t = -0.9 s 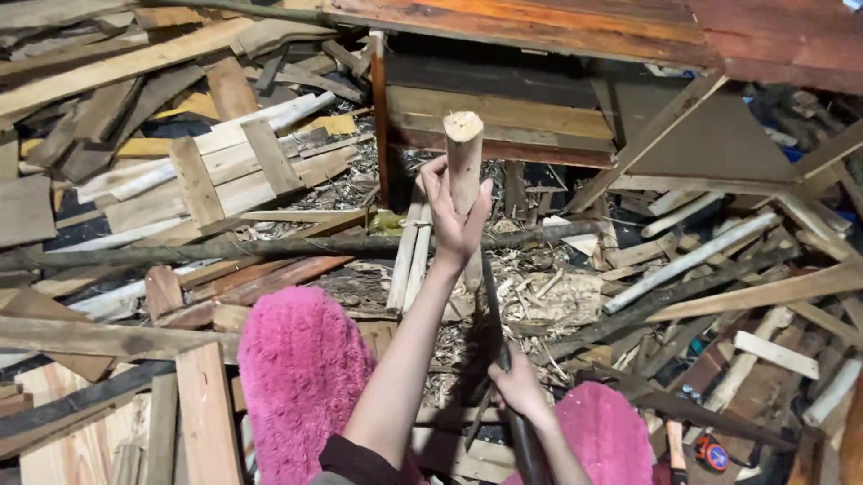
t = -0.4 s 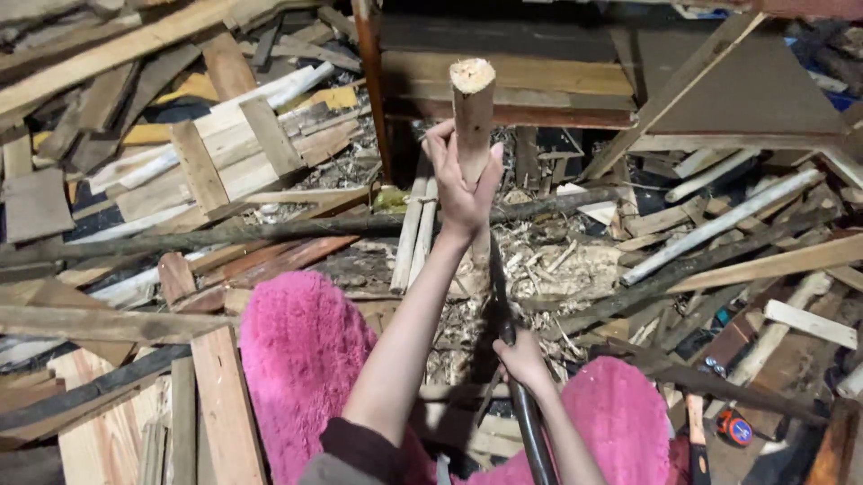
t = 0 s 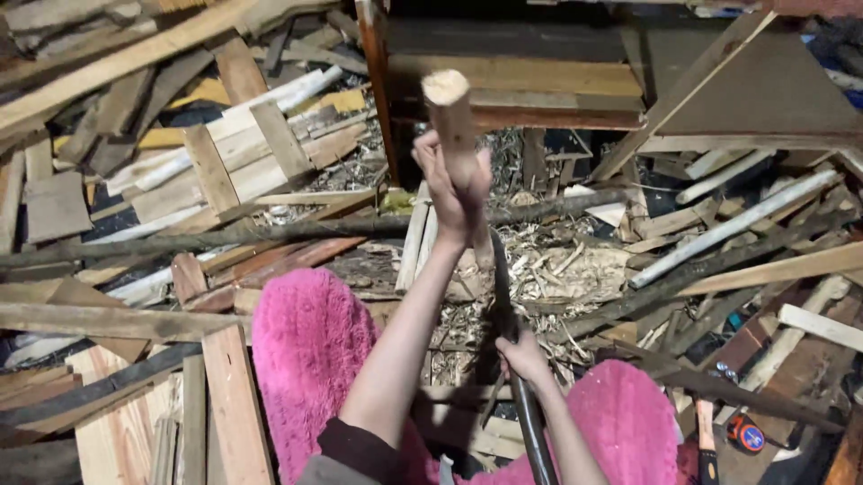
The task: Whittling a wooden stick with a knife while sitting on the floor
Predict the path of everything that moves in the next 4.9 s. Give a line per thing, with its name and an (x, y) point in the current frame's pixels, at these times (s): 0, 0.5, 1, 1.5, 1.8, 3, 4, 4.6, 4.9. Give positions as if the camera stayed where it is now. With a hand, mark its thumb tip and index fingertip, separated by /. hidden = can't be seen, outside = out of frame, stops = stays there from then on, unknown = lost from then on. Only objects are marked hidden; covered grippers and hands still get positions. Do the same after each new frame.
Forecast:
peeled wooden stick: (465, 175) (453, 163) (445, 167) (413, 186) (418, 194) (414, 188) (415, 166) (437, 170) (439, 166)
long dark curved knife: (514, 344) (514, 344) (513, 336) (497, 334) (506, 339) (499, 339) (494, 326) stops
left hand: (493, 150)/(473, 141) (470, 135)/(469, 146) (464, 140)/(460, 145) (422, 154)/(430, 178) (426, 160)/(431, 190) (417, 155)/(430, 179) (430, 171)/(428, 164) (452, 168)/(422, 127) (451, 167)/(432, 144)
right hand: (499, 344)/(500, 354) (501, 339)/(500, 331) (498, 331)/(497, 324) (482, 345)/(482, 329) (496, 340)/(496, 332) (482, 347)/(485, 331) (481, 339)/(478, 325) (492, 339)/(490, 330) (491, 340)/(482, 317)

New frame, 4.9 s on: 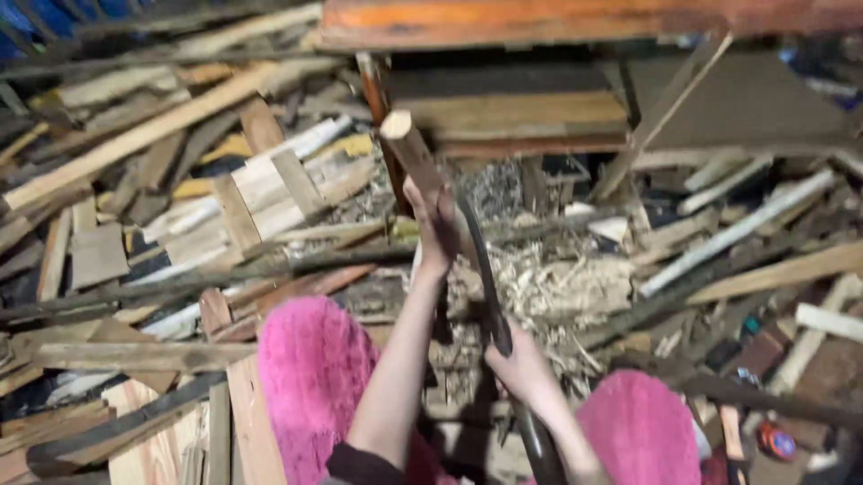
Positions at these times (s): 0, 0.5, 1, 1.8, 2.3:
long dark curved knife: (503, 339) (502, 335) (502, 342) (520, 355) (523, 359)
left hand: (442, 189)/(424, 169) (411, 188)/(444, 194) (440, 189)/(407, 170) (437, 180)/(413, 164) (425, 182)/(385, 166)
right hand: (495, 353)/(485, 331) (493, 350)/(488, 332) (494, 349)/(493, 340) (505, 347)/(502, 339) (507, 349)/(504, 343)

